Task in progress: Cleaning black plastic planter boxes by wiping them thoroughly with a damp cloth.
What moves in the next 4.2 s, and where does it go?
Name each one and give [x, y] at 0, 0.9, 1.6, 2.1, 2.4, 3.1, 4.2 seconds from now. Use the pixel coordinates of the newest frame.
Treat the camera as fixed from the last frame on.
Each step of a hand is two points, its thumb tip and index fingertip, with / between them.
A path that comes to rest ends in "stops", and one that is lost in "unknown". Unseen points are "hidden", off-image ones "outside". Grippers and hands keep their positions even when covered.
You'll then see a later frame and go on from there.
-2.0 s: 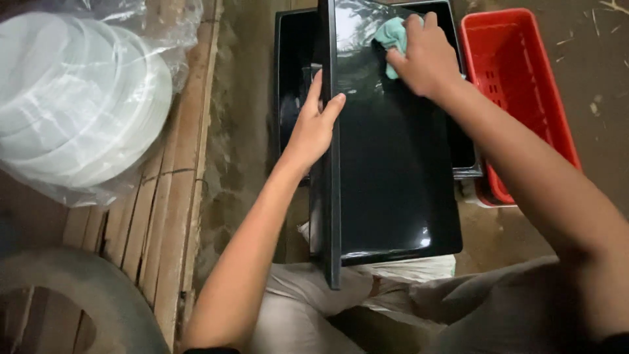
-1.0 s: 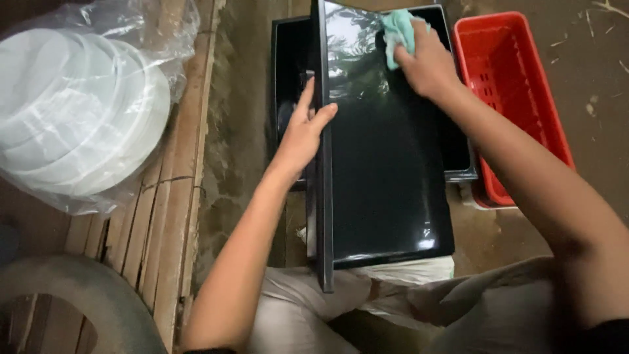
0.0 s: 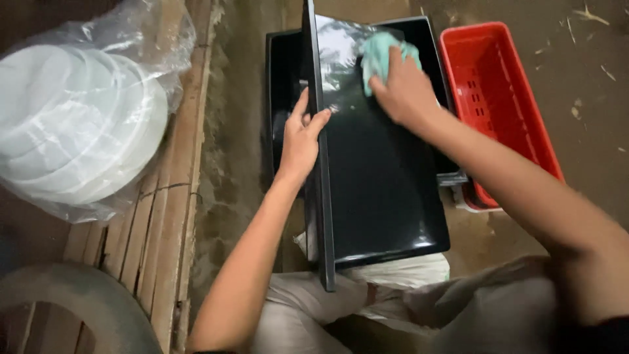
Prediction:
black plastic planter box: [369, 148] [359, 142] [351, 143] [348, 149] [348, 147] [356, 151] [341, 145]
mint green cloth: [385, 57] [373, 53] [362, 92] [359, 89] [338, 126] [355, 43] [330, 196]
left hand: [325, 116]/[313, 89] [311, 111]/[302, 86] [306, 109]/[294, 84] [305, 116]/[300, 90] [303, 114]/[299, 88] [312, 119]/[308, 92] [300, 115]/[295, 89]
right hand: [376, 76]/[394, 50] [373, 67]/[386, 40] [353, 114]/[359, 79] [352, 111]/[355, 76] [337, 155]/[330, 126] [346, 58]/[356, 31] [328, 248]/[310, 210]

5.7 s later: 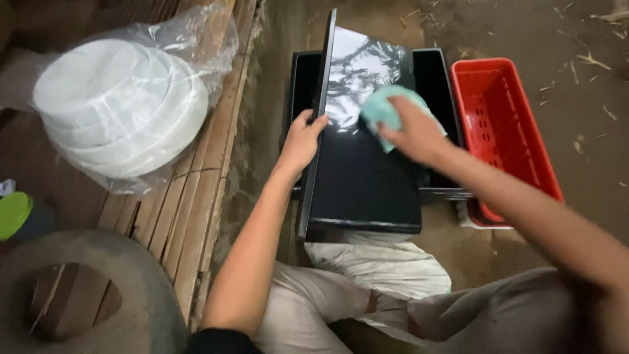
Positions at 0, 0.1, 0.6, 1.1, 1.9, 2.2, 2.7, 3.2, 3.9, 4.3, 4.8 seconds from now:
black plastic planter box: [362, 136] [359, 133] [353, 128] [346, 128] [352, 126] [351, 129] [351, 131] [354, 144] [360, 132] [357, 135] [350, 127]
mint green cloth: [391, 113] [383, 131] [391, 126] [382, 148] [329, 185] [340, 143] [417, 148] [446, 138] [378, 163] [345, 185] [340, 167]
left hand: [324, 115]/[322, 114] [320, 112]/[318, 112] [315, 106]/[309, 104] [307, 104]/[301, 106] [310, 105]/[300, 107] [310, 106]/[306, 106] [318, 92]/[314, 96] [352, 164]/[363, 111] [368, 114]/[360, 103] [340, 100]/[337, 92] [318, 89]/[317, 79]
right hand: [378, 129]/[388, 96] [372, 154]/[382, 115] [393, 149]/[396, 113] [380, 173]/[381, 135] [326, 225]/[307, 193] [330, 173]/[327, 139] [401, 161]/[425, 136] [449, 132]/[443, 132] [363, 185]/[341, 184] [331, 217]/[315, 205] [327, 198]/[303, 192]

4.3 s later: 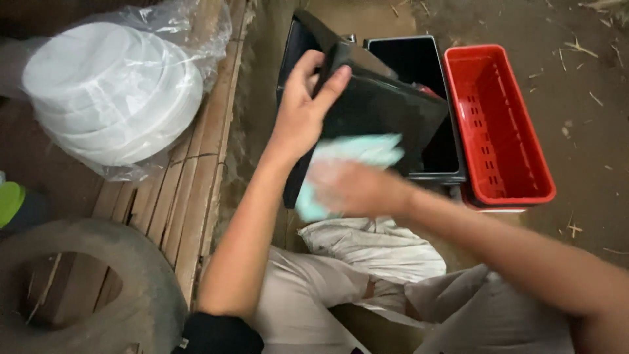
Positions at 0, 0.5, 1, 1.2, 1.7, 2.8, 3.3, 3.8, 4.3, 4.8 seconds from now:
black plastic planter box: [359, 113] [352, 105] [331, 95] [322, 97] [336, 101] [359, 107] [376, 113] [370, 122] [380, 136] [393, 141]
mint green cloth: [344, 167] [340, 149] [355, 153] [387, 93] [431, 67] [409, 67] [430, 99] [421, 112] [359, 194] [352, 192]
left hand: [343, 77]/[340, 70] [321, 66]/[319, 57] [255, 55]/[243, 35] [245, 54]/[244, 37] [280, 66]/[282, 62] [417, 147]/[399, 126] [440, 207]/[441, 196] [335, 108]/[293, 95] [331, 118]/[329, 110] [342, 109]/[339, 110]
right hand: [330, 199]/[315, 186] [326, 180]/[304, 173] [363, 177]/[342, 180] [381, 129]/[385, 90] [425, 76]/[423, 65] [408, 86]/[407, 71] [424, 118]/[450, 86] [413, 130]/[437, 103] [370, 203]/[365, 175] [360, 203]/[347, 190]

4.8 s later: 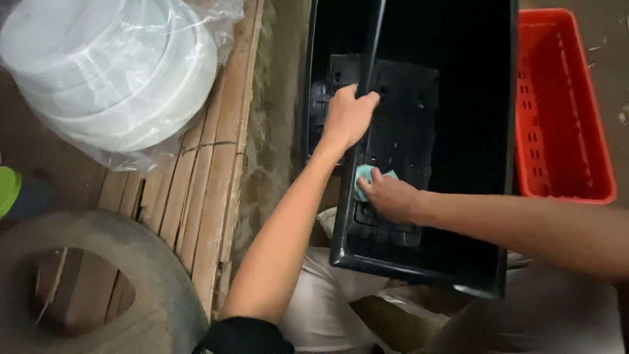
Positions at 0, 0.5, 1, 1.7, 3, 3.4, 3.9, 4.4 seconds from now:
black plastic planter box: [428, 133] [436, 140] [439, 149] [437, 144] [429, 141] [425, 145] [428, 143] [430, 147]
mint green cloth: [370, 181] [373, 184] [362, 201] [410, 155] [400, 215] [441, 160] [420, 133] [404, 123]
left hand: [369, 93]/[363, 91] [382, 99]/[372, 97] [378, 101]/[375, 111] [382, 96]/[376, 110] [374, 94]/[360, 78] [375, 98]/[360, 82] [372, 112]/[363, 120] [370, 111]/[377, 51]
right hand: [378, 194]/[365, 178] [366, 193]/[366, 172] [373, 214]/[356, 193] [393, 161]/[393, 151] [395, 205]/[380, 192] [408, 154]/[412, 152] [410, 156]/[406, 137] [391, 133]/[384, 112]

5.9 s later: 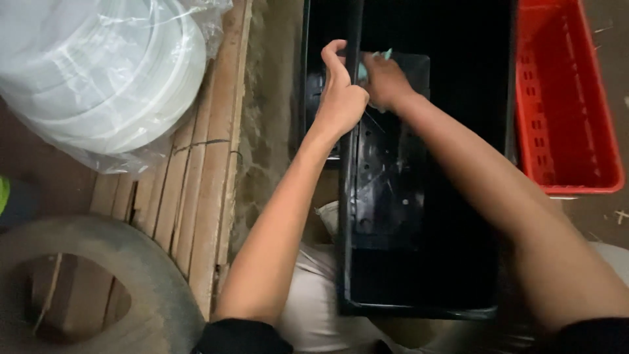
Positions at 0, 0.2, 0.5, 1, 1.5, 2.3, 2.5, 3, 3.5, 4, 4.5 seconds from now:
black plastic planter box: [425, 148] [434, 153] [430, 152] [426, 158] [429, 160] [442, 164] stops
mint green cloth: [371, 66] [384, 94] [382, 91] [405, 90] [407, 79] [481, 22] [422, 77] [376, 40] [374, 55] [388, 176] [393, 113]
left hand: [358, 95]/[342, 44] [349, 88]/[334, 51] [350, 95]/[335, 55] [342, 101]/[333, 57] [347, 101]/[337, 60] [346, 99]/[336, 65] [357, 102]/[348, 63] [354, 104]/[344, 66] [359, 93]/[344, 62] stops
right hand: [362, 84]/[363, 56] [363, 112]/[362, 103] [383, 81]/[387, 69] [400, 76]/[403, 72] [403, 83]/[401, 76] [452, 19]/[462, 11] [432, 58]/[436, 59] [372, 67]/[376, 41] [369, 70]/[379, 41] [373, 168]/[376, 157] [389, 127]/[387, 114]

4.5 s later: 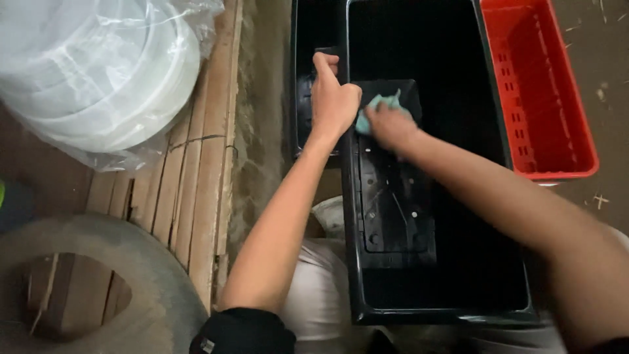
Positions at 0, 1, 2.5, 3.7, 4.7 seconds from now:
black plastic planter box: [428, 152] [423, 152] [412, 156] [387, 131] [387, 132]
mint green cloth: [379, 111] [368, 164] [380, 136] [367, 148] [362, 189]
left hand: [348, 93]/[334, 62] [355, 83]/[333, 71] [338, 88]/[332, 75] [322, 110]/[306, 75] [325, 108]/[317, 86]
right hand: [376, 124]/[374, 112] [380, 180]/[358, 166] [376, 147]/[358, 131] [351, 150]/[346, 151] [346, 192]/[349, 195]

